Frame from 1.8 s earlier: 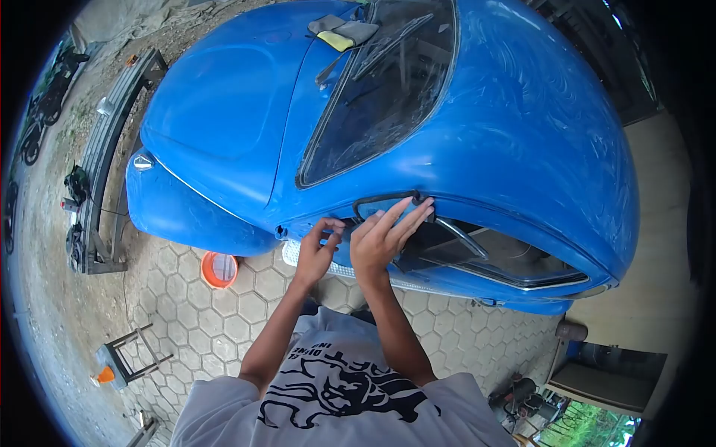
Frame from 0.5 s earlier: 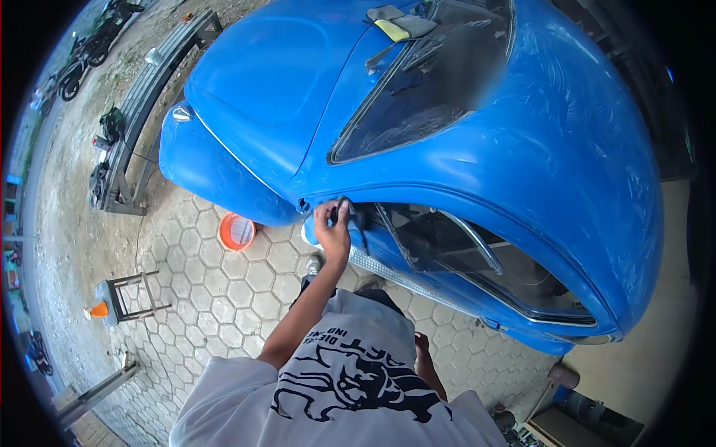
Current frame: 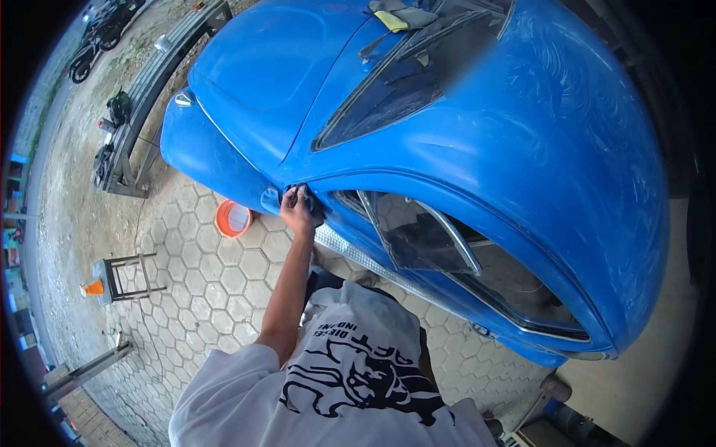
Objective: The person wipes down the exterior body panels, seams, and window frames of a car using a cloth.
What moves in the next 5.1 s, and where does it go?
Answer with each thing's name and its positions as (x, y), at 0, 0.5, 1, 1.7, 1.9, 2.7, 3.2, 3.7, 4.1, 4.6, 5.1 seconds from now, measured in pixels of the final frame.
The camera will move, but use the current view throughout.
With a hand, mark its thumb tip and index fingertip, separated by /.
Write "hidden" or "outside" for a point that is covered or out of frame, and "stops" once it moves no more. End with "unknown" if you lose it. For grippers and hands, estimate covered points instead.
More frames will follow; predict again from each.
blue and grey microfiber cloth: (298, 203) (315, 214) (348, 236) (344, 228) (364, 253) (397, 271) (433, 296) (430, 292) (472, 325) (491, 350) (508, 356)
left hand: (301, 187)/(299, 188) (306, 190)/(306, 194) (343, 217)/(337, 227) (338, 205)/(330, 216) (373, 234)/(368, 241) (394, 248)/(385, 254) (430, 277)/(411, 285) (426, 266)/(417, 280) (492, 312)/(474, 315) (490, 344)/(482, 334) (512, 350)/(516, 346)

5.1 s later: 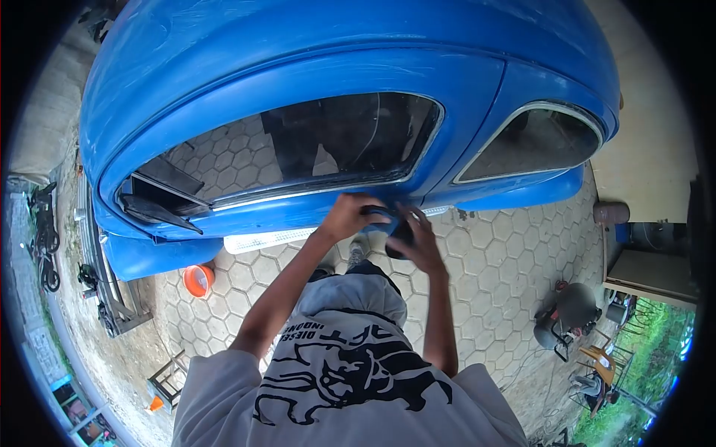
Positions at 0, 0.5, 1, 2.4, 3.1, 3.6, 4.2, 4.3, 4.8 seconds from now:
blue and grey microfiber cloth: (392, 228) (408, 226) (392, 207) (456, 159) (463, 156) (460, 148) (461, 84) (453, 81) (464, 95)
left hand: (383, 217)/(385, 208) (319, 228)/(321, 226) (296, 255)/(299, 260) (300, 245)/(308, 252) (303, 239)/(309, 246) (303, 247)/(307, 253) (298, 265)/(296, 261) (295, 262)/(295, 260) (294, 246)/(298, 249)
right hand: (390, 237)/(404, 206) (442, 203)/(428, 197) (379, 177)/(402, 184) (419, 150)/(423, 152) (448, 153)/(464, 159) (432, 134)/(459, 138) (420, 92)/(411, 92) (416, 92)/(397, 90) (412, 109)/(385, 91)

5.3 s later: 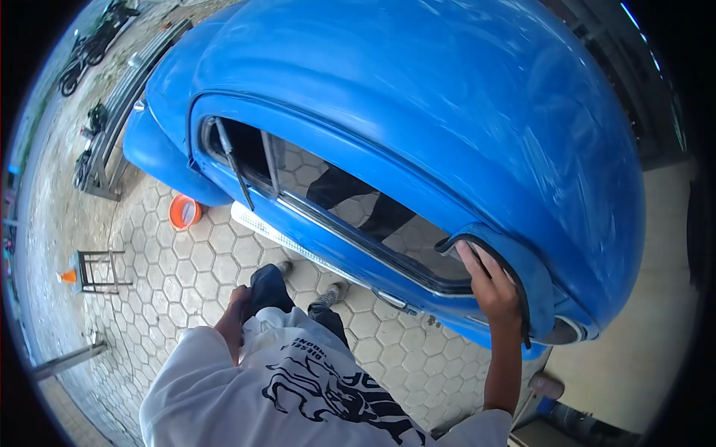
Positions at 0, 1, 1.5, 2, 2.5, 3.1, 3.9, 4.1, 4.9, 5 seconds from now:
blue and grey microfiber cloth: (511, 266) (190, 109) (194, 210) (209, 234) (193, 191) (179, 171) (162, 135) (177, 138) (175, 161) (193, 166)
left hand: (250, 288)/(247, 292) (201, 265)/(207, 271) (196, 230)/(203, 219) (199, 226)/(208, 234) (185, 198)/(193, 199) (176, 181)/(187, 181) (165, 182)/(177, 176) (169, 187)/(180, 184) (160, 180)/(167, 182) (169, 177)/(176, 179)
right hand: (470, 258)/(458, 242) (185, 129)/(167, 128) (173, 217)/(172, 205) (243, 212)/(234, 205) (232, 182)/(215, 163) (175, 151)/(179, 146) (166, 119)/(174, 109) (171, 140)/(176, 133) (179, 150)/(181, 147) (184, 162)/(187, 160)

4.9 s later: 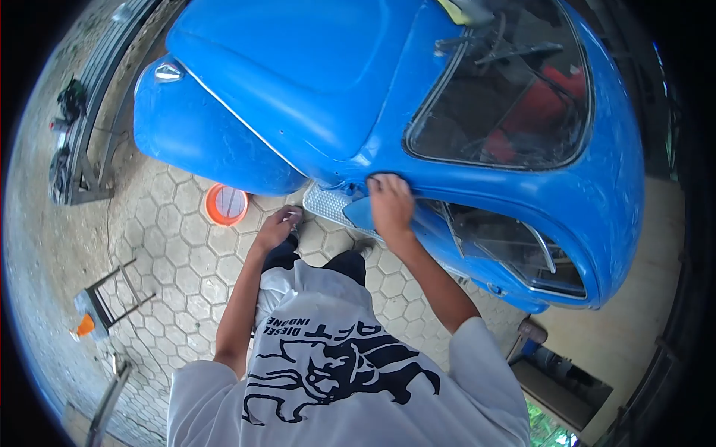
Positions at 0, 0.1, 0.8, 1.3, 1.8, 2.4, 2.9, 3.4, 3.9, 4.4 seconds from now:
blue and grey microfiber cloth: (371, 206) (368, 199) (344, 193) (314, 196) (325, 198) (348, 214) (351, 231) (306, 240) (316, 176) (318, 174)
left hand: (299, 214)/(300, 211) (317, 210)/(318, 207) (261, 247)/(262, 246) (280, 325)/(283, 323) (261, 325)/(264, 321) (271, 349)/(274, 344) (328, 228)/(333, 216) (333, 216)/(331, 215) (342, 182)/(343, 175) (343, 185)/(341, 177)
right hand: (375, 190)/(375, 184) (347, 190)/(346, 186) (330, 199)/(332, 197) (319, 204)/(322, 201) (320, 202)/(322, 197) (368, 194)/(363, 187) (367, 239)/(351, 217) (356, 232)/(356, 218) (485, 178)/(488, 175) (483, 178)/(483, 179)

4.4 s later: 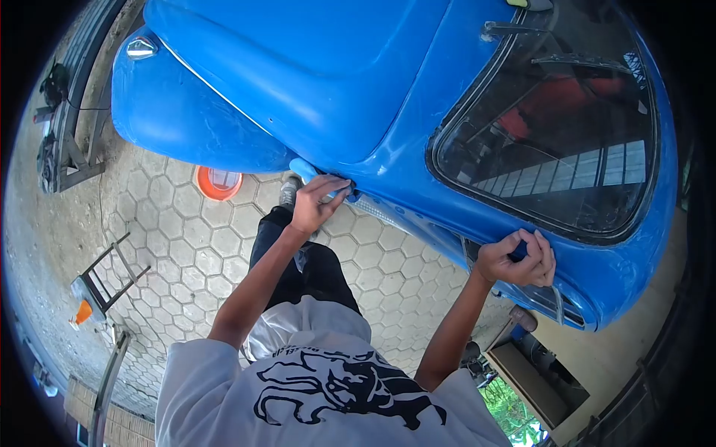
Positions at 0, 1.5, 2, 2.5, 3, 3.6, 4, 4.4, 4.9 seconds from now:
blue and grey microfiber cloth: (315, 178) (323, 175) (319, 173) (318, 175) (363, 215) (304, 170) (319, 175) (311, 170) (313, 171)
left hand: (346, 192)/(345, 183) (338, 193)/(345, 185) (337, 192)/(345, 183) (336, 194)/(333, 188) (338, 215)/(335, 214) (335, 185)/(334, 179) (338, 186)/(334, 179) (338, 188)/(339, 182) (333, 193)/(338, 185)

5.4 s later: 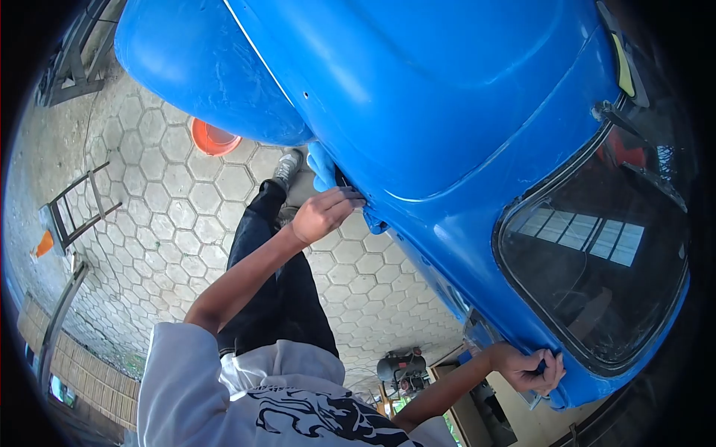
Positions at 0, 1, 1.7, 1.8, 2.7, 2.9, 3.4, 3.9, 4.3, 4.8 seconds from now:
blue and grey microfiber cloth: (328, 173) (316, 173) (311, 158) (308, 156) (310, 153) (315, 155) (308, 152) (310, 152) (308, 156) (306, 196)
left hand: (352, 209)/(363, 201) (350, 202)/(352, 199) (333, 178)/(341, 174) (333, 180)/(342, 175) (335, 162)/(333, 161) (333, 154)/(331, 152) (329, 161)/(326, 157) (334, 162)/(332, 159) (333, 166)/(332, 162) (360, 208)/(360, 199)
right hand: (547, 353)/(549, 350) (546, 352)/(548, 349) (444, 309)/(453, 305) (355, 281)/(364, 279) (292, 277)/(293, 274) (297, 282)/(297, 279) (289, 294)/(289, 291) (295, 291)/(295, 289) (287, 297)/(286, 295) (304, 301)/(303, 294)

